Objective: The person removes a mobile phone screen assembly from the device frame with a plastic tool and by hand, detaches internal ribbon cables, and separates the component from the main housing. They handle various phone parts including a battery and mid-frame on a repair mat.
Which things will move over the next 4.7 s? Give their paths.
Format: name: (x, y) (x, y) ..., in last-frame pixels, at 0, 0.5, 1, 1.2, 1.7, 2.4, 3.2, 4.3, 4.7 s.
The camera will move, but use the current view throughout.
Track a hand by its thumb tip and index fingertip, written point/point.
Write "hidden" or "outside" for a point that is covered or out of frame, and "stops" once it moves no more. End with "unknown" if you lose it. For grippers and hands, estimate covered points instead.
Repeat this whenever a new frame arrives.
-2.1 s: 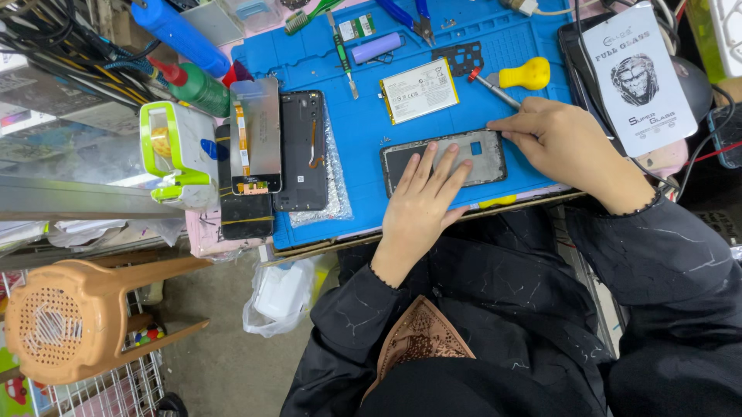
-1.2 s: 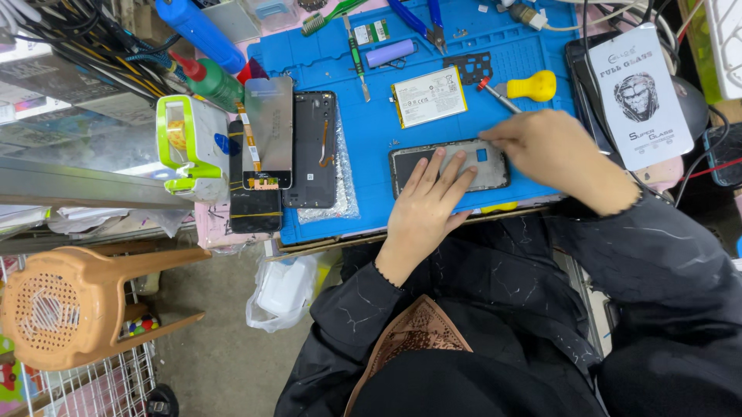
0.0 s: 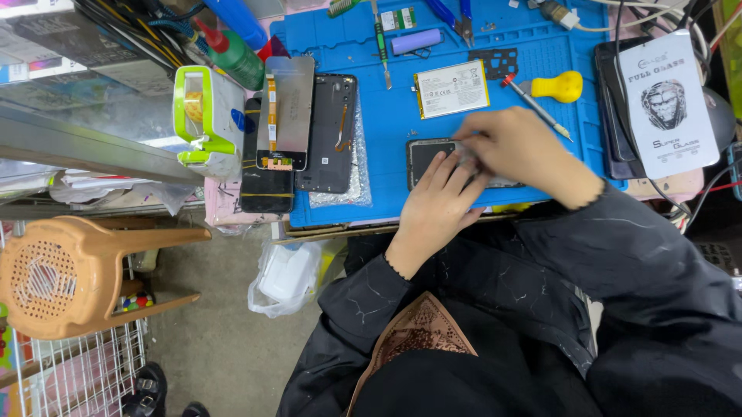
white Full Glass screen protector packet: (667, 104) (667, 104) (667, 104) (667, 104) (653, 99) (635, 105) (648, 118) stops
left hand: (477, 211)/(488, 171) (475, 206)/(486, 167) (476, 203)/(487, 165) (475, 207)/(485, 169) (474, 206)/(483, 172) (473, 204)/(485, 164) (470, 204)/(482, 163) (469, 205)/(483, 162) (467, 184)/(458, 167)
right hand: (468, 139)/(461, 135) (468, 136)/(457, 131) (461, 136)/(451, 130) (447, 137)/(435, 132) (423, 138)/(411, 134) (422, 136)/(410, 133) (416, 135)/(407, 136) (416, 141)/(404, 147) (483, 165)/(468, 158)

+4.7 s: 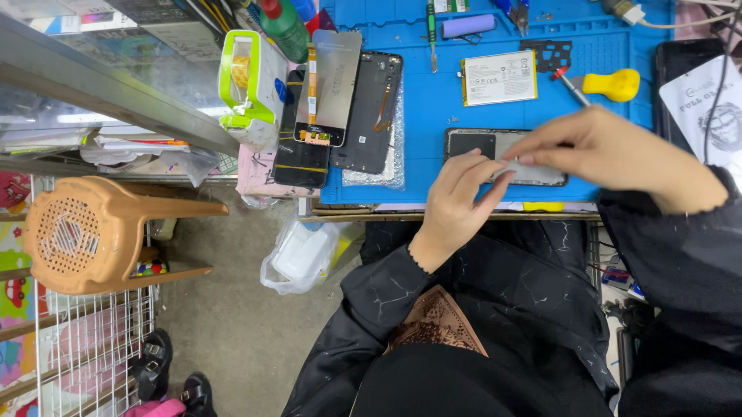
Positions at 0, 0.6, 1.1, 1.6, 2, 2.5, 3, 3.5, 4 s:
thin metal scraping tool: (512, 164) (585, 159) (578, 139) (579, 141) (581, 140) (576, 140) (589, 133) (594, 145) (578, 144)
left hand: (515, 180)/(509, 161) (466, 172)/(466, 166) (515, 201)/(519, 158) (515, 212)/(522, 170) stops
right hand: (532, 163)/(515, 154) (586, 171)/(572, 158) (582, 147)/(572, 134) (581, 145)/(571, 135) (582, 146)/(573, 137) (575, 143)/(571, 136) (582, 141)/(573, 128) (594, 153)/(584, 140) (590, 155)/(574, 139)

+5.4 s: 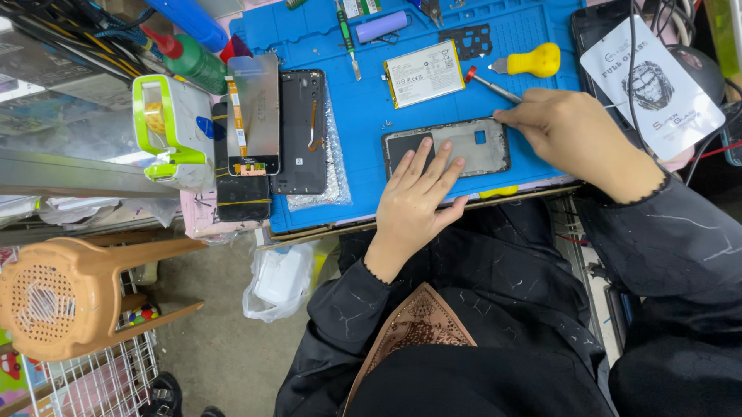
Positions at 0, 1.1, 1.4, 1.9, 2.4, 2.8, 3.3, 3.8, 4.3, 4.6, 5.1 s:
thin metal scraping tool: (506, 119) (515, 100) (503, 115) (511, 99) (515, 120) (509, 117) (519, 101) (510, 118) (504, 120) (500, 113) (515, 119)
right hand: (524, 127)/(502, 115) (524, 108)/(508, 93) (490, 124)/(488, 108) (500, 106)/(517, 98) (515, 127)/(506, 108) (514, 123)/(503, 111) (522, 106)/(510, 98) (512, 126)/(501, 112) (508, 123)/(497, 114) (514, 115)/(495, 108) (518, 129)/(512, 115)

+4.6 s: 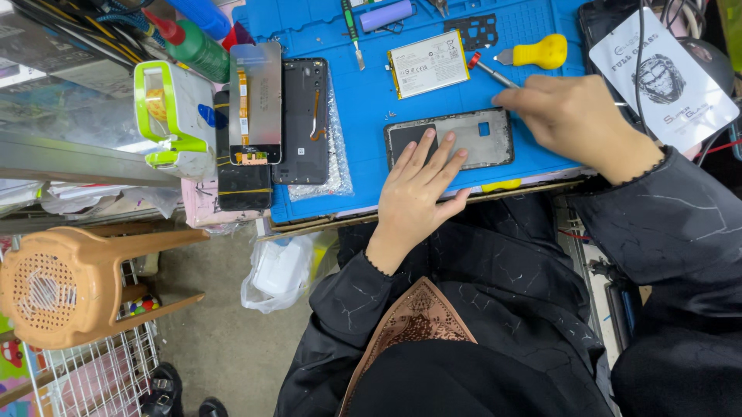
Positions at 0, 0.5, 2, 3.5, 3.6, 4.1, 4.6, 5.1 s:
thin metal scraping tool: (506, 104) (521, 111) (501, 115) (483, 113) (488, 114) stops
right hand: (520, 107)/(501, 99) (523, 121)/(518, 107) (513, 122)/(497, 115) (493, 123)/(475, 118) (501, 121)/(483, 115) (503, 120)/(486, 114) (502, 113)/(491, 106) (495, 112)/(485, 106)

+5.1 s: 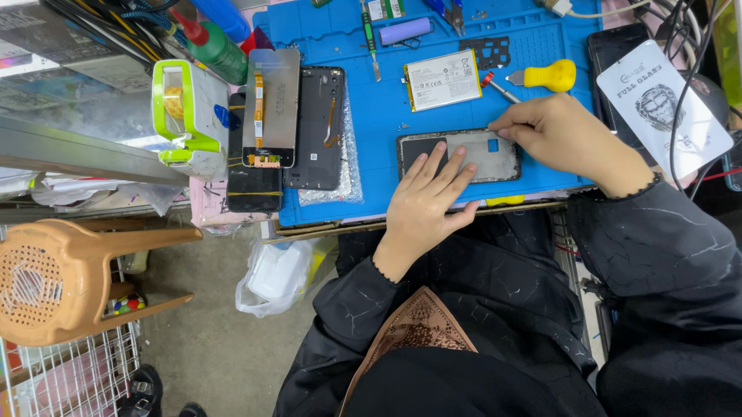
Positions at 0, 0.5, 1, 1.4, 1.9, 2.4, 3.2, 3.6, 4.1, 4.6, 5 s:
thin metal scraping tool: (501, 129) (498, 129) (496, 130) (494, 130) (489, 130) (485, 130) (478, 174) (508, 156) (499, 132) stops
left hand: (476, 202)/(473, 166) (475, 202)/(472, 166) (474, 202)/(473, 166) (475, 202)/(474, 166) (475, 202)/(472, 166) (475, 202)/(472, 166) (471, 186)/(463, 157) (430, 171)/(431, 162) (485, 206)/(475, 160) (480, 202)/(477, 160) (479, 202)/(477, 160)
right hand: (505, 131)/(494, 124) (500, 133)/(491, 129) (504, 134)/(491, 130) (495, 133)/(490, 128) (494, 135)/(481, 129) (488, 132)/(477, 125) (492, 175)/(478, 165) (505, 165)/(499, 161) (502, 135)/(494, 128) stops

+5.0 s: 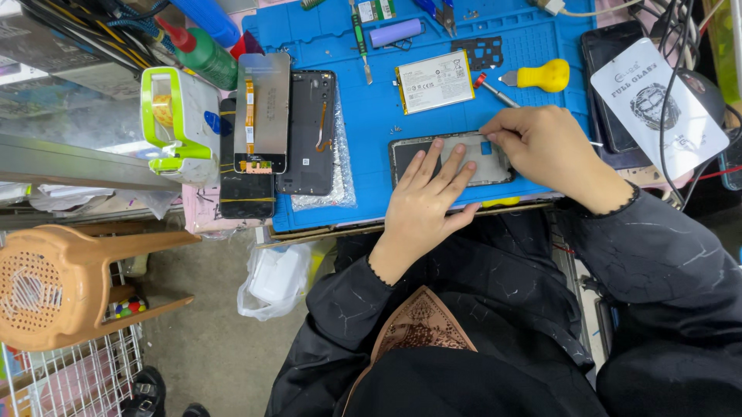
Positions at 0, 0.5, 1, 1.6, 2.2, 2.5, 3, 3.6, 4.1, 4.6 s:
thin metal scraping tool: (492, 133) (474, 135) (487, 132) (483, 134) (477, 134) (473, 134) (469, 132) stops
right hand: (494, 135)/(487, 131) (478, 136)/(471, 132) (486, 136)/(479, 132) (482, 137)/(478, 132) (480, 137)/(476, 133) (473, 139)/(470, 136) (470, 136)/(463, 130) stops

